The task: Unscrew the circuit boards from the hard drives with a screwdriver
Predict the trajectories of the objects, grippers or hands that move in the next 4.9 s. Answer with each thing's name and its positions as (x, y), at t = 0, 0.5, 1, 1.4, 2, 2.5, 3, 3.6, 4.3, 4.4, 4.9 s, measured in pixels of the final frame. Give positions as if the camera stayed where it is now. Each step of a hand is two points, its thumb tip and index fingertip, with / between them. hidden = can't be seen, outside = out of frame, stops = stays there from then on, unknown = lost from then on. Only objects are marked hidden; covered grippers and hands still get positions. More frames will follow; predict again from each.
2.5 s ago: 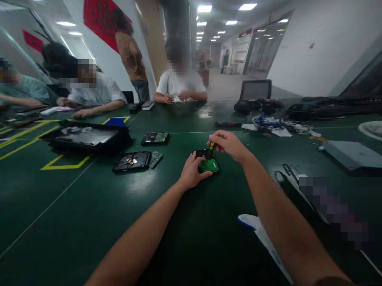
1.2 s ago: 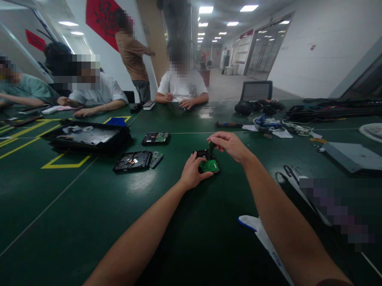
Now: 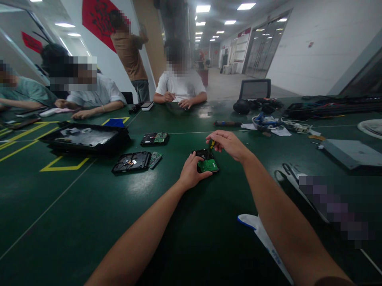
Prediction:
right hand: (210, 136)/(208, 140) (209, 136)/(209, 139) (210, 136)/(212, 139) (210, 136)/(209, 139) (210, 137)/(209, 140) (209, 136)/(205, 139) (210, 135)/(205, 139) (210, 134)/(205, 138) (210, 133)/(213, 134) (209, 133)/(213, 134) (208, 138)/(210, 135)

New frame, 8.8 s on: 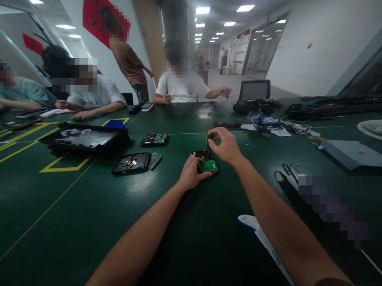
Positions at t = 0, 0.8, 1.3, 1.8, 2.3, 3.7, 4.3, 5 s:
yellow and black screwdriver: (208, 145) (208, 145) (212, 141) (211, 143) (211, 143) (208, 147) (209, 141) (224, 131)
right hand: (209, 140)/(209, 134) (209, 139)/(208, 134) (206, 140)/(208, 137) (203, 144)/(206, 143) (204, 144)/(207, 143) (207, 135)/(203, 142) (204, 139)/(203, 138) (216, 131)/(219, 125)

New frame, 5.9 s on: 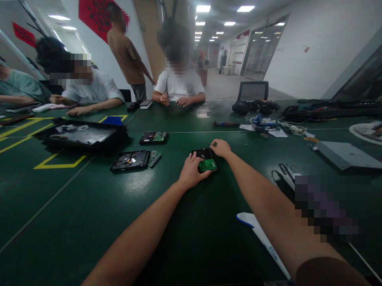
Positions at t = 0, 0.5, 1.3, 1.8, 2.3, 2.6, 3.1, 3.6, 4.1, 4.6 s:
yellow and black screwdriver: (215, 145) (217, 146) (219, 153) (224, 156) stops
left hand: (210, 172)/(204, 161) (210, 172)/(204, 160) (196, 156)/(198, 159) (195, 156)/(199, 159) (208, 163)/(202, 167) (217, 175)/(209, 176) (203, 159)/(203, 160) (195, 155)/(193, 164) (193, 158)/(191, 167) (203, 162)/(204, 159)
right hand: (211, 146)/(212, 146) (213, 147)/(214, 147) (217, 152)/(217, 151) (220, 154)/(220, 154) (221, 156)/(221, 155) (221, 155)/(222, 154) (221, 156)/(223, 154) (219, 156)/(220, 155) stops

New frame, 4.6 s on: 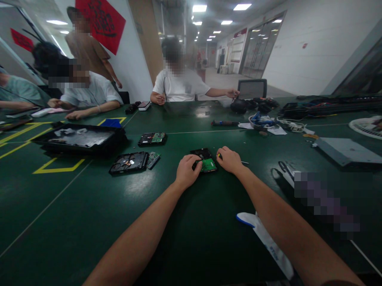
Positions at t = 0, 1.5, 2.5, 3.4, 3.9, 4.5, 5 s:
yellow and black screwdriver: (221, 156) (219, 157) (217, 157) (217, 158) (219, 155) (227, 130) (219, 136)
left hand: (201, 162)/(202, 159) (206, 169)/(206, 159) stops
right hand: (217, 156)/(218, 155) (216, 157)/(215, 156) (213, 157)/(213, 156) (213, 159)/(212, 158) (216, 154)/(214, 153) (222, 131)/(221, 124) (212, 138)/(214, 136)

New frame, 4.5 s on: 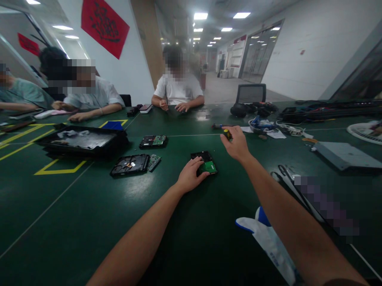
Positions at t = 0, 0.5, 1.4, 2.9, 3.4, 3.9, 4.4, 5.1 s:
yellow and black screwdriver: (227, 134) (220, 139) stops
right hand: (223, 134)/(222, 128) (213, 141)/(215, 139) stops

